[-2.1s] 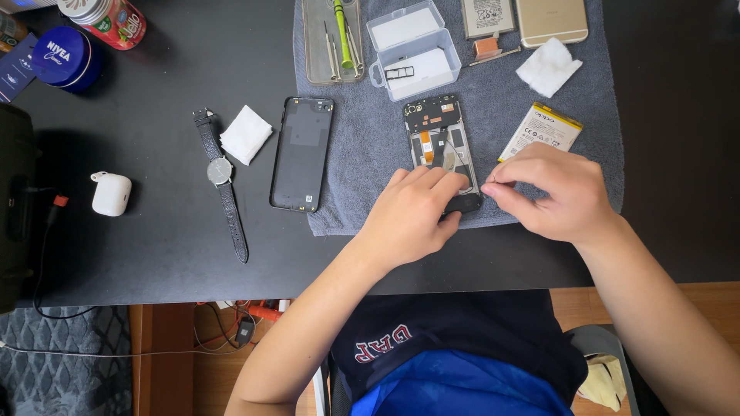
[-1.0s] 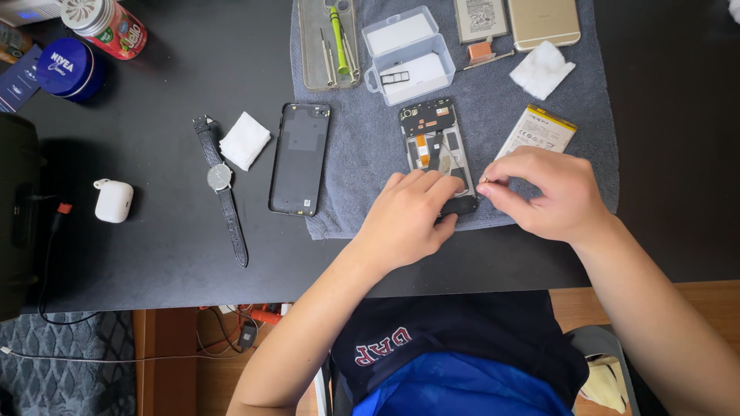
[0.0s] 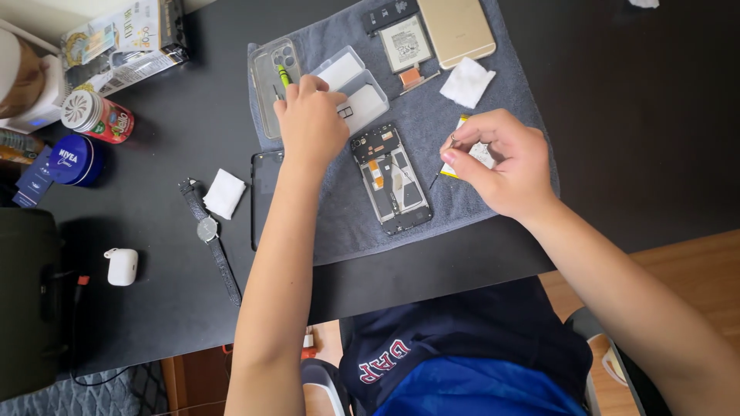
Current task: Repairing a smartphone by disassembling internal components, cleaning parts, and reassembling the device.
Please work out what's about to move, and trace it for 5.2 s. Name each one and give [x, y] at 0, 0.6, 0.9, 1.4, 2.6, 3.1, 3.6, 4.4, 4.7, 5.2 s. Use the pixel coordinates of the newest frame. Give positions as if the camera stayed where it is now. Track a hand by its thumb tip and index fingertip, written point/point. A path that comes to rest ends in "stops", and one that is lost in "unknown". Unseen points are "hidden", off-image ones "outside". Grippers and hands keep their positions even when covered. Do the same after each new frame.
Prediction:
small silver screwdriver: [442, 165] [441, 169] [443, 168] [443, 169] [442, 172] [441, 174] [440, 175] [438, 178] [428, 174] [373, 123]
left hand: [333, 122]/[342, 106] [337, 111]/[343, 107] [327, 106]/[343, 105] [320, 100]/[332, 101] [311, 104]/[323, 111] [316, 111]/[324, 109] [323, 105]/[328, 109] [343, 150]/[338, 148] [341, 162]/[340, 159] [363, 159]/[353, 156]
right hand: [442, 154]/[454, 139] [445, 154]/[456, 138] [447, 154]/[459, 143] [446, 158]/[458, 145] [444, 160]/[454, 151] [442, 162]/[450, 154] [442, 162]/[450, 154] [438, 166]/[446, 151] [433, 156]/[442, 145] [379, 105]/[389, 100]

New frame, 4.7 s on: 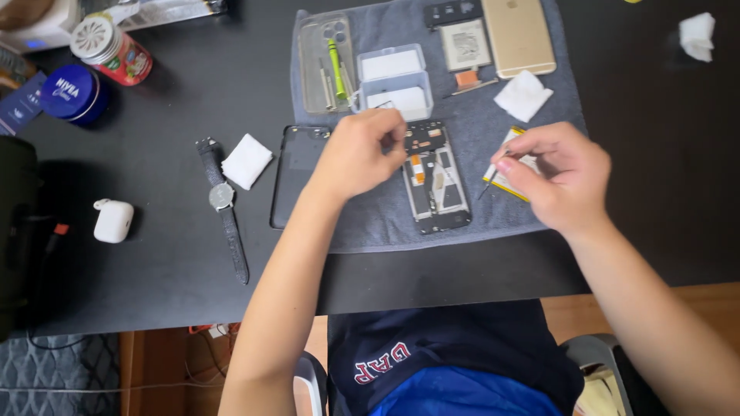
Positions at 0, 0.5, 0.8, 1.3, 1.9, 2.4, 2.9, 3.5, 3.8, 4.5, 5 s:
small silver screwdriver: [491, 178] [443, 115] [444, 119] [433, 123] [430, 129] stops
left hand: [394, 150]/[396, 147] [421, 151]/[415, 146] [423, 151]/[418, 146] [425, 151]/[427, 140] [423, 154]/[426, 138] [409, 149]/[417, 129] [400, 140]/[406, 125] [387, 140]/[390, 137] stops
right hand: [500, 161]/[514, 151] [458, 98]/[471, 95] [457, 103]/[469, 96] [436, 109]/[440, 108] [435, 115]/[436, 115] [433, 111]/[437, 110] [432, 116]/[434, 113] [425, 121]/[436, 118] stops

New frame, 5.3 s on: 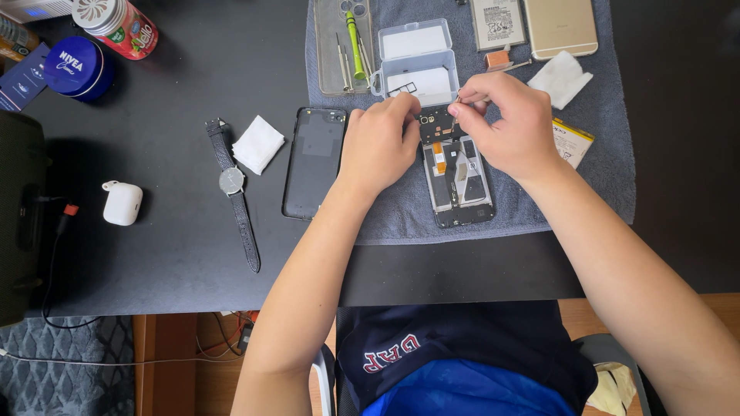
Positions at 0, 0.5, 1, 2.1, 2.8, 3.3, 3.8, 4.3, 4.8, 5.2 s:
opened smartphone body: [456, 166] [456, 166] [449, 167] [447, 189] [444, 174] [433, 163] [435, 162] stops
small silver screwdriver: [454, 116] [539, 59] [477, 119] stops
white cleaning wipe: [561, 79] [561, 79] [555, 74] [435, 145] [485, 78] [417, 187] [432, 194] [461, 196] [493, 183] [438, 201]
left hand: [408, 124]/[414, 118] [436, 144]/[426, 116] [423, 143]/[426, 118] [399, 154]/[430, 110] [419, 161]/[395, 134] [404, 192]/[405, 123] [405, 194]/[403, 129] [408, 193]/[420, 135] [405, 194]/[421, 130] [393, 192]/[425, 122]
right hand: [456, 104]/[465, 101] [542, 36]/[572, 25] [524, 85]/[549, 62] [448, 146]/[440, 144] [507, 81]/[500, 75] [433, 186]/[433, 194] [449, 190]/[448, 203] [470, 195]/[466, 200] [504, 170]/[489, 177] [453, 202]/[455, 209]

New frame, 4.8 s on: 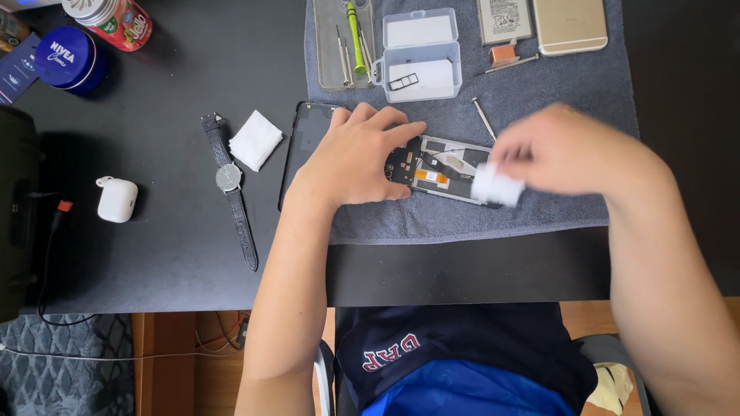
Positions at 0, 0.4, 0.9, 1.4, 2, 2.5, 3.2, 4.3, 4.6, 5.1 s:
opened smartphone body: [446, 169] [443, 166] [444, 168] [444, 169] [437, 169] [417, 157] [455, 177] stops
white cleaning wipe: [496, 185] [439, 204] [421, 202] [419, 193] [407, 181] [402, 178] [442, 146] [480, 134] [474, 189] [502, 164]
left hand: [406, 195]/[423, 129] [393, 193]/[426, 121] [395, 198]/[424, 135] [396, 197]/[425, 135] [395, 197]/[428, 111] [395, 198]/[426, 102] stops
right hand: [507, 171]/[491, 178] [455, 204]/[457, 211] [439, 198]/[441, 206] [435, 193]/[435, 199] [423, 179]/[422, 184] [413, 177]/[411, 182] [454, 133]/[450, 141] [494, 129]/[494, 139] [483, 179]/[474, 182] [513, 147]/[500, 153]

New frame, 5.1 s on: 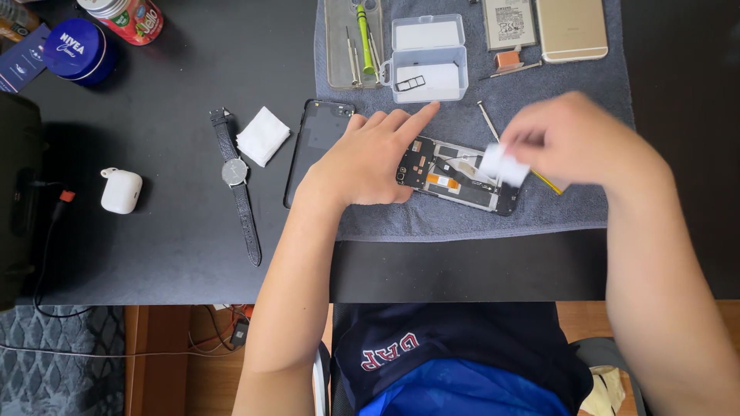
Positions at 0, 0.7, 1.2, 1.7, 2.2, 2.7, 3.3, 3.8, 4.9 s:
opened smartphone body: [458, 176] [458, 185] [443, 188] [441, 186] [440, 187] [441, 188] [441, 190] stops
dark phone back cover: [313, 148] [313, 148] [313, 148] [313, 148] [313, 148] [313, 148] [313, 148] [313, 148] [335, 168]
white battery with yellow edges: [550, 181] [550, 181] [565, 161] [514, 176] [426, 197] [429, 203] [438, 202] stops
white cleaning wipe: [504, 165] [532, 104] stops
left hand: [407, 196]/[434, 104] [427, 179]/[429, 105] [424, 154]/[443, 106] [415, 158]/[410, 129] [395, 154]/[399, 154] [406, 158]/[411, 133] [413, 163]/[411, 133] [414, 167]/[413, 134] [343, 148]/[343, 113]
right hand: [516, 149]/[502, 154] [548, 90]/[551, 68] [554, 180]/[586, 142] [562, 160]/[555, 130] [467, 167]/[444, 156] [460, 168]/[439, 157] [464, 183]/[450, 171] [461, 184]/[452, 176] [504, 128]/[499, 135]

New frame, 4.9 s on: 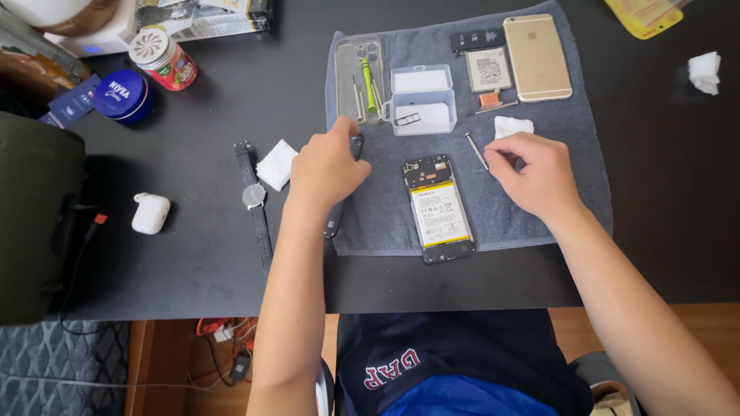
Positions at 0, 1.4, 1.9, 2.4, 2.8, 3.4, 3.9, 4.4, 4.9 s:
opened smartphone body: [438, 209] [439, 204] [442, 211] [452, 205] [457, 216] [442, 179] [440, 194] [436, 191] [447, 186]
dark phone back cover: [345, 185] [439, 204] [441, 211] [452, 204] [457, 216] [442, 179] [440, 196] [436, 193] [447, 188]
left hand: [352, 167]/[352, 139] [416, 172]/[394, 153] [422, 174]/[421, 162] [435, 181]/[429, 172] [446, 189]/[438, 186] [406, 186]/[404, 163] [417, 198]/[421, 187] [402, 194]/[404, 184] [428, 189]/[432, 179]
right hand: [491, 150]/[486, 156] [462, 173]/[452, 161] [456, 186]/[451, 161] [470, 166]/[467, 176] [477, 163]/[495, 193] [469, 181]/[471, 173] [458, 191]/[452, 188] [461, 195]/[461, 190] [456, 206]/[458, 186]

